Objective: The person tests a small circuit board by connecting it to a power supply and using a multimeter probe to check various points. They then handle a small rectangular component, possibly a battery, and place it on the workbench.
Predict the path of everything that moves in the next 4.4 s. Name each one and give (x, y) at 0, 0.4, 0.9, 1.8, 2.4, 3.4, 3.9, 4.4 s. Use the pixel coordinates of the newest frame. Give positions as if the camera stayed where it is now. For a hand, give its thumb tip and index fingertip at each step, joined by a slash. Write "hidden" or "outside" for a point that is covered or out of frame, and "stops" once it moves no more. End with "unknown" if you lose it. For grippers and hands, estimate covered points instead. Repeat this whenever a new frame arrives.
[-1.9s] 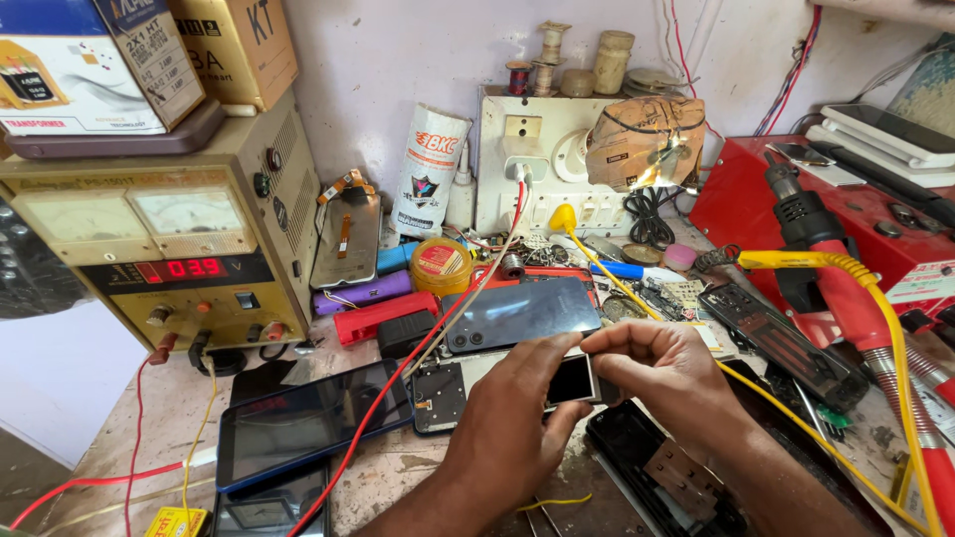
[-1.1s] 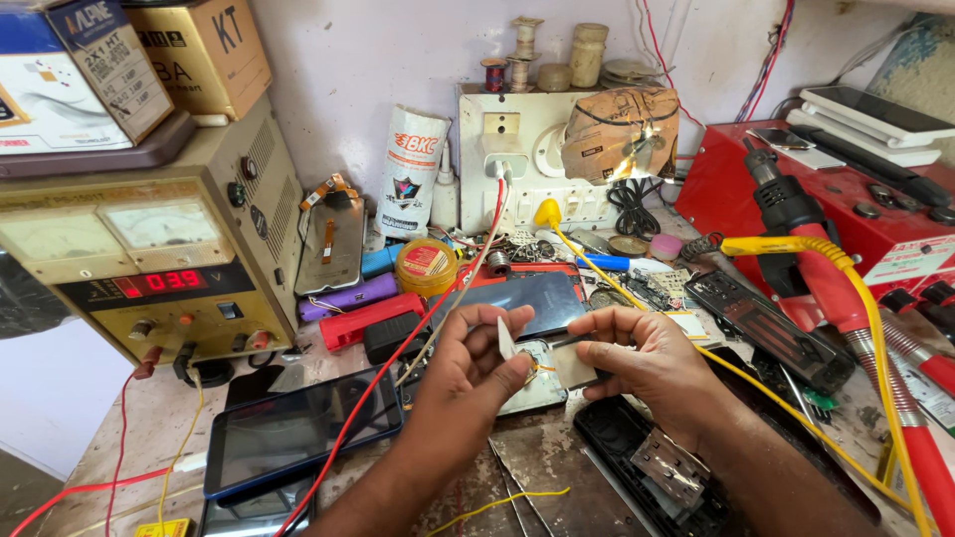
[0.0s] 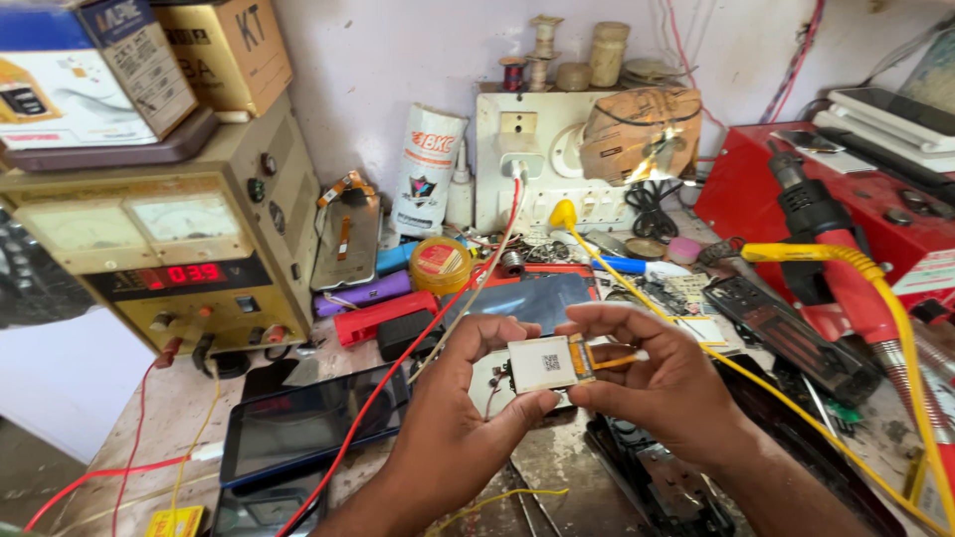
small white-backed LCD module with orange flex cable: (548, 362) (533, 379) (529, 385) (466, 342) (470, 341) (460, 337) (457, 343) (514, 401)
short thin red wire: hidden (451, 401) (434, 394) (502, 427) hidden (409, 449) stops
thin loose yellow wire: (504, 495) (504, 495) (504, 495) (504, 495) (444, 536) outside outside outside
left hand: (546, 400)/(523, 342) (538, 422)/(509, 355) (532, 432)/(515, 356) (468, 378)/(493, 336) (482, 378)/(481, 342) (469, 374)/(464, 335) (466, 381)/(464, 343) (507, 441)/(518, 406)
right hand: (579, 395)/(570, 317) (578, 411)/(571, 337) (570, 421)/(564, 343) (527, 399)/(524, 402) outside/(476, 533) outside/(438, 528) outside/(382, 499) (576, 473)/(536, 436)

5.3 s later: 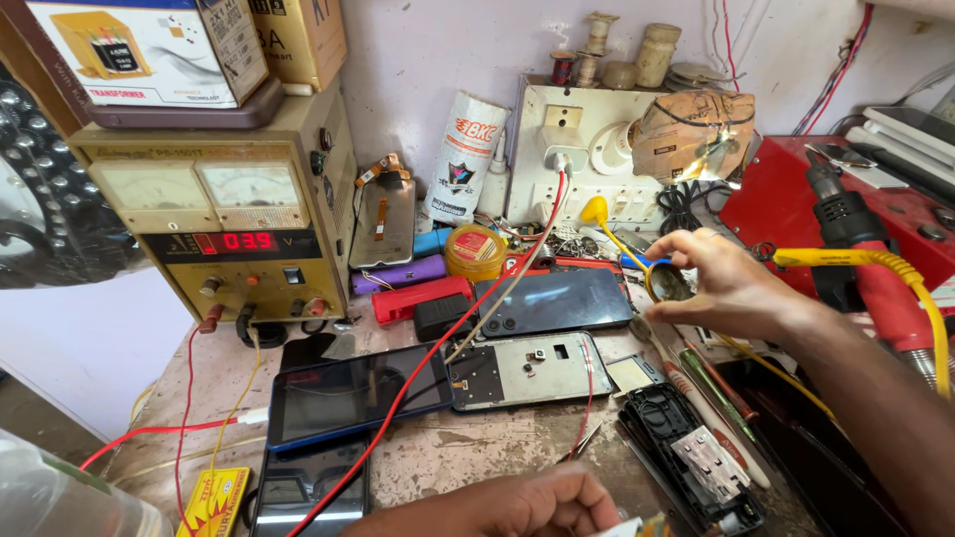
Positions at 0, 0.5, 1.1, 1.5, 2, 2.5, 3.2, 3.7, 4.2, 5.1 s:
small white-backed LCD module with orange flex cable: (630, 528) outside outside outside outside stops
round metal flux tin: (670, 282) (623, 508) (633, 510) (633, 510) (633, 510) (633, 510) (644, 451) (651, 436) stops
small solder wire spool: hidden hidden (539, 257) (593, 262) (658, 450) hidden hidden hidden hidden hidden
left hand: outside outside outside/(559, 521) outside/(571, 534) (657, 454)/(639, 397) (624, 440)/(617, 444) (615, 466)/(602, 448) (603, 484)/(620, 448) (607, 482)/(614, 461) (622, 459)/(640, 437)
right hand: (646, 319)/(643, 260) (620, 524)/(599, 420) (521, 266)/(541, 249) (583, 277)/(603, 253) (673, 471)/(711, 414) (649, 448)/(647, 430) (644, 496)/(672, 398) (650, 476)/(691, 399) (648, 481)/(691, 411) (652, 488)/(688, 404)

